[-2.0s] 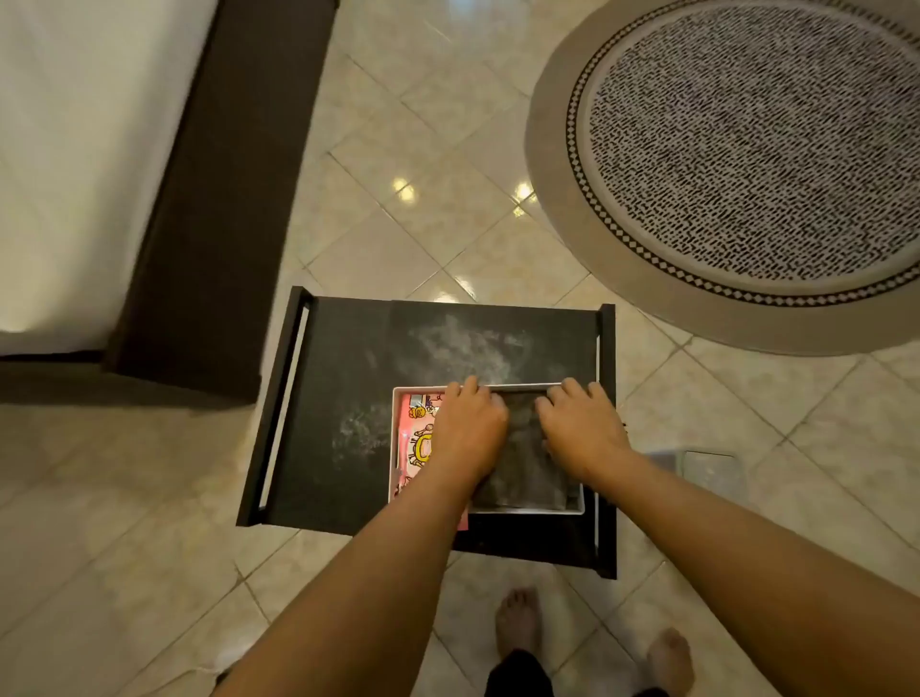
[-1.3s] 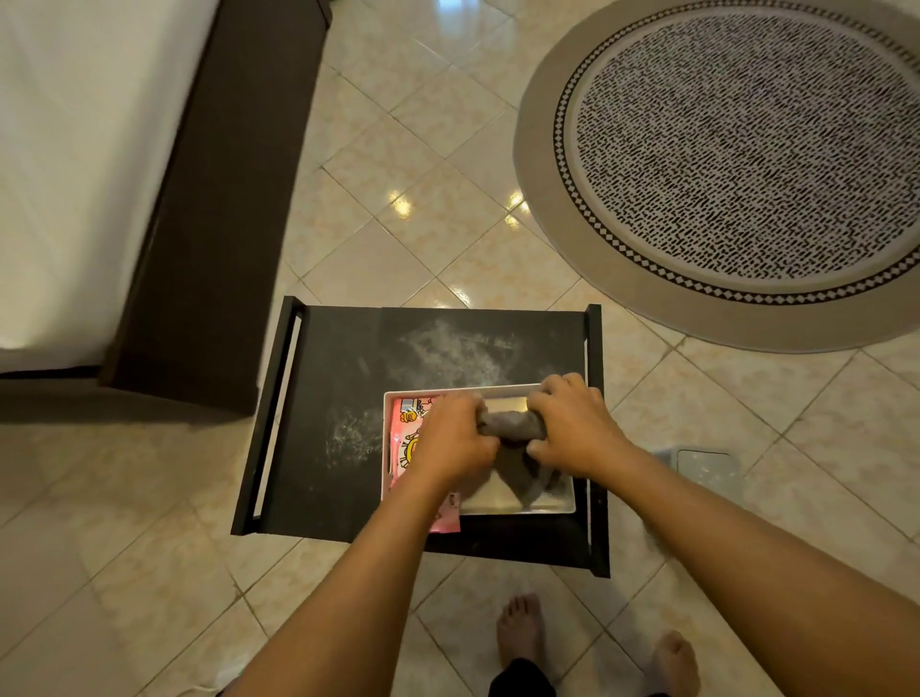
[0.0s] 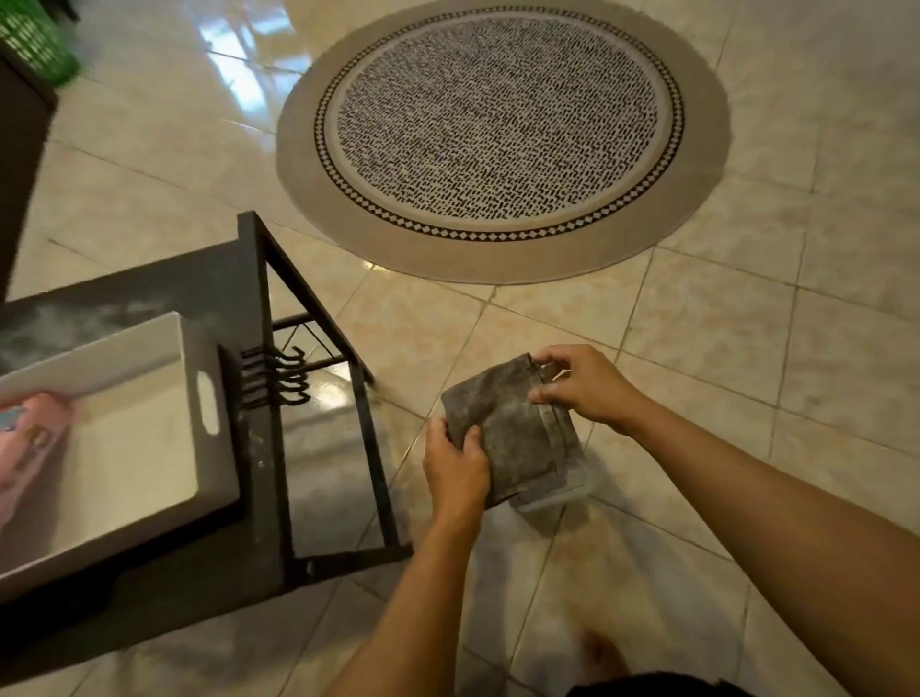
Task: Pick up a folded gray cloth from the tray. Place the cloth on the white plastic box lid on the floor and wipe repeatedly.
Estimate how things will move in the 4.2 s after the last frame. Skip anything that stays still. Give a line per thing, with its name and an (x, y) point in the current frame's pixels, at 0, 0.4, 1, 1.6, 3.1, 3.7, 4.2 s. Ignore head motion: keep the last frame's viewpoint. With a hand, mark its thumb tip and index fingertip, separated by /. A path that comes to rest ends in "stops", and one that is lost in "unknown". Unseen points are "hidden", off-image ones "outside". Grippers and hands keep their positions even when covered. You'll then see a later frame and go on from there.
folded gray cloth: (509, 427) (520, 439) (526, 437) (510, 445) (508, 432) (500, 427) (500, 434)
white plastic lidded box: (549, 477) (549, 477) (549, 477) (548, 463) (540, 456) stops
left hand: (471, 422)/(464, 410) (495, 436)/(456, 415) (567, 454)/(525, 390) (548, 443)/(536, 396) (549, 438)/(524, 385) (552, 419)/(539, 378) (536, 419)/(522, 378)
right hand: (527, 399)/(524, 370) (574, 409)/(568, 381) (566, 426)/(557, 383) (561, 427)/(550, 377) (558, 422)/(554, 376) stops

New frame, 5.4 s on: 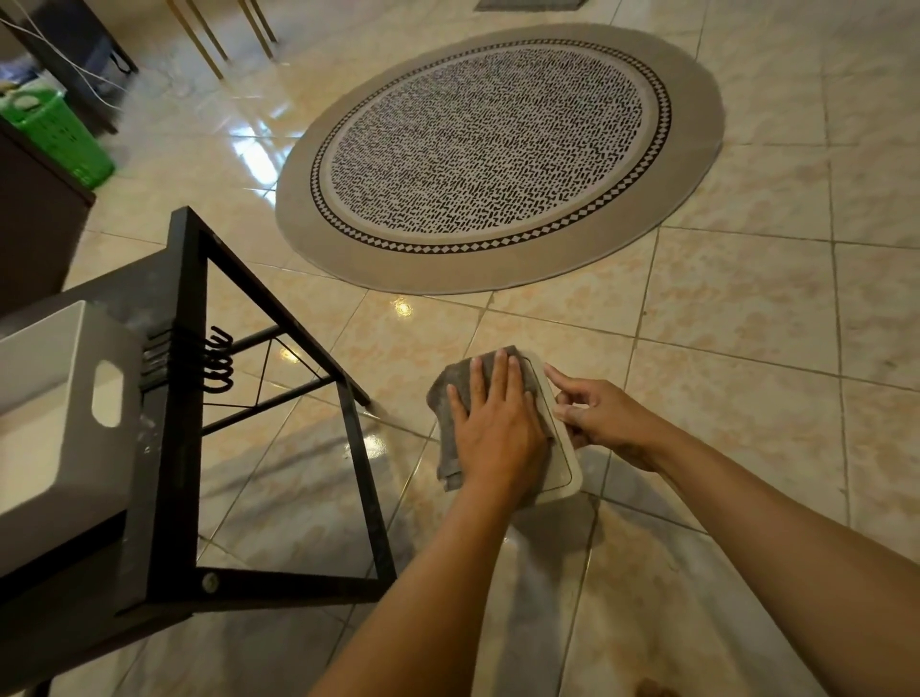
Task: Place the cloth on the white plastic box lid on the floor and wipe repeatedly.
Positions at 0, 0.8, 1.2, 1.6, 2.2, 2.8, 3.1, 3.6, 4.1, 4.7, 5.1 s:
folded gray cloth: (486, 420) (491, 435) (489, 458) (492, 447) (490, 438) (492, 451) (493, 463) (486, 420) (476, 409) (493, 459) (478, 408)
left hand: (535, 399)/(507, 353) (533, 433)/(510, 386) (550, 443)/(527, 393) (523, 425)/(501, 381) (529, 421)/(498, 375) (543, 433)/(517, 383) (540, 451)/(515, 400) (528, 399)/(506, 353) (512, 381)/(492, 340) (546, 437)/(522, 388) (522, 377)/(500, 336)

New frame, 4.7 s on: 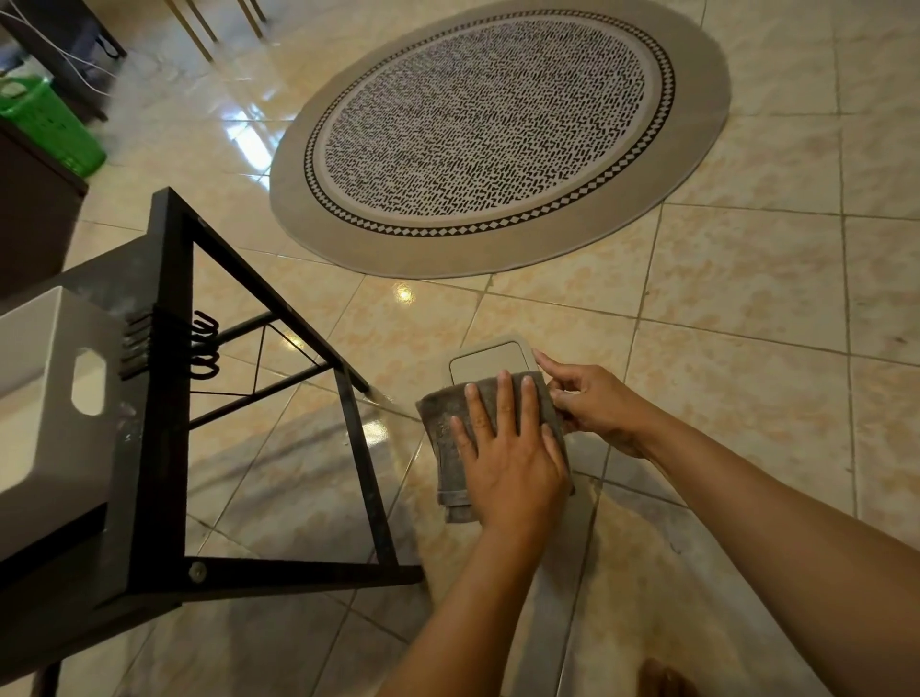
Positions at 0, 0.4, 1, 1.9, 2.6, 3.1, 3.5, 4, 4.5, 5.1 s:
folded gray cloth: (492, 443) (476, 391) (485, 426) (488, 433) (477, 415) (473, 410) (465, 417) (457, 424) (458, 431) (471, 415)
white plastic lidded box: (510, 420) (512, 423) (513, 423) (542, 447) (528, 441) (506, 412) (500, 414) (492, 411) stops
left hand: (546, 420)/(521, 371) (521, 360)/(497, 318) (523, 402)/(498, 355) (526, 414)/(515, 363) (507, 424)/(499, 387) (510, 402)/(501, 359) (534, 405)/(507, 351) (511, 394)/(491, 355) (515, 403)/(495, 361) (529, 390)/(514, 348)
right hand: (545, 393)/(531, 353) (540, 390)/(530, 350) (548, 402)/(547, 352) (554, 362)/(530, 352) (571, 372)/(566, 332) (557, 364)/(546, 335) (552, 372)/(538, 337) (545, 375)/(531, 340) stops

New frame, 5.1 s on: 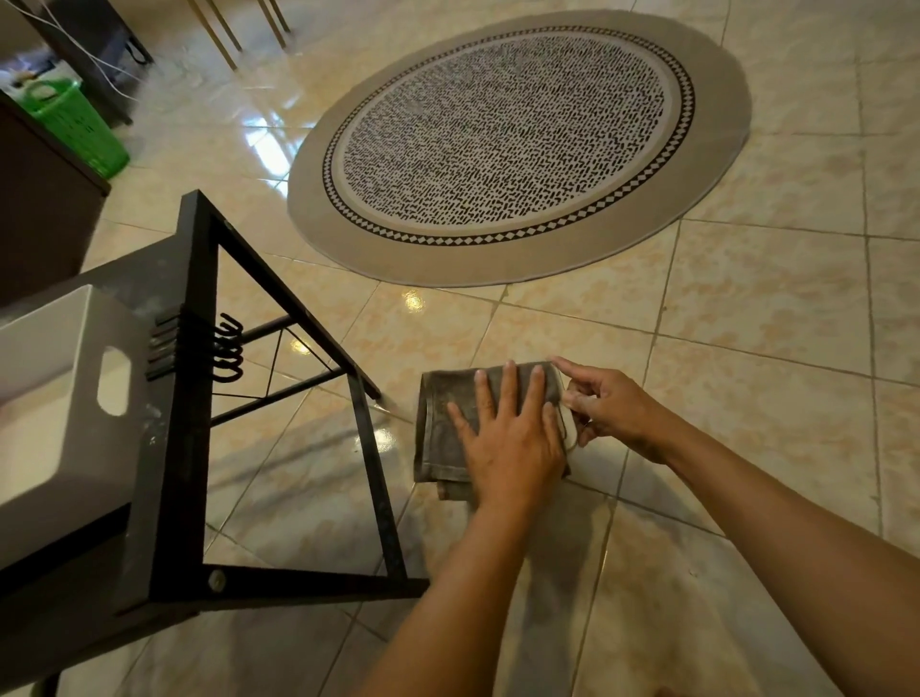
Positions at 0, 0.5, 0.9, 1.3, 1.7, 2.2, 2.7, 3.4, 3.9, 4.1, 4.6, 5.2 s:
folded gray cloth: (487, 427) (485, 431) (490, 452) (484, 446) (475, 440) (482, 430) (474, 439) (487, 417) (490, 433) (455, 413) (492, 423) (481, 436)
left hand: (548, 404)/(532, 360) (546, 406)/(529, 365) (554, 442)/(540, 396) (546, 424)/(529, 381) (538, 405)/(509, 362) (515, 400)/(484, 357) (524, 412)/(484, 363) (528, 385)/(503, 341) (532, 399)/(507, 354) (495, 376)/(473, 337) (532, 387)/(509, 343) (522, 402)/(499, 356)
right hand: (560, 392)/(545, 353) (561, 392)/(544, 353) (558, 391)/(542, 353) (556, 390)/(540, 353) (555, 389)/(539, 352) (552, 389)/(538, 353) (551, 389)/(534, 354) (547, 387)/(534, 351) (547, 387)/(531, 354) stops

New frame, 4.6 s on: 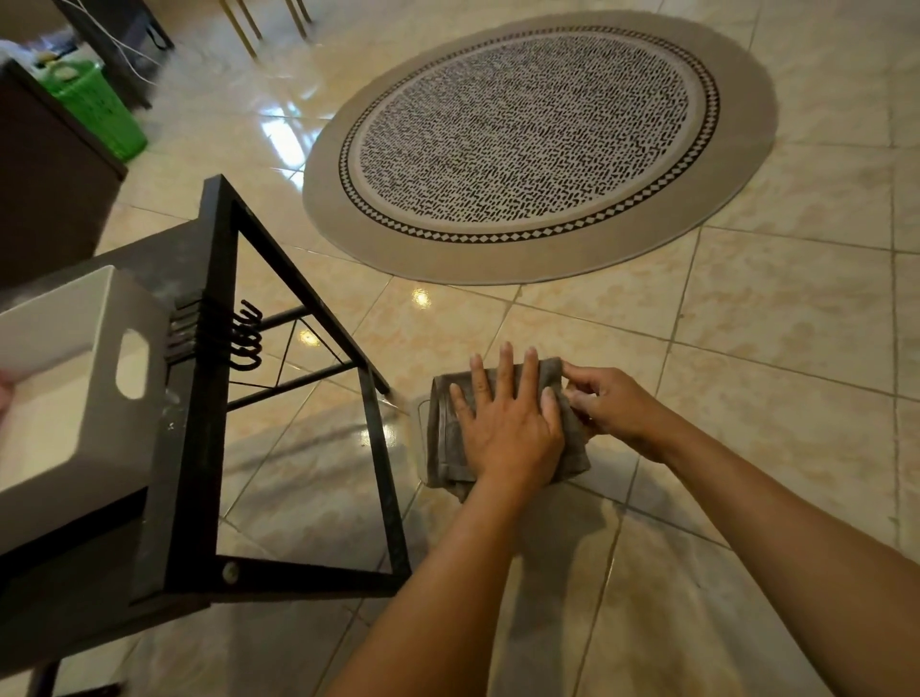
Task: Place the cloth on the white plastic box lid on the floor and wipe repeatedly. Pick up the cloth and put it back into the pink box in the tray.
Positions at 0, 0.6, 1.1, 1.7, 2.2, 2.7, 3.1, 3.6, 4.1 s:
folded gray cloth: (506, 424) (495, 437) (479, 434) (504, 428) (503, 428) (464, 292) outside outside (36, 408)
white plastic lidded box: (500, 427) (501, 424) (498, 424) (486, 464) stops
left hand: (548, 390)/(526, 343) (538, 404)/(516, 356) (518, 398)/(491, 353) (442, 387)/(392, 367) (451, 407)/(430, 392) (358, 269)/(347, 263) outside outside outside
right hand: (562, 388)/(543, 359) (560, 389)/(543, 357) (559, 392)/(542, 357) (563, 378)/(545, 359) (518, 386)/(515, 360) (508, 218)/(522, 199) outside (8, 307)/outside (37, 423)/(45, 352)

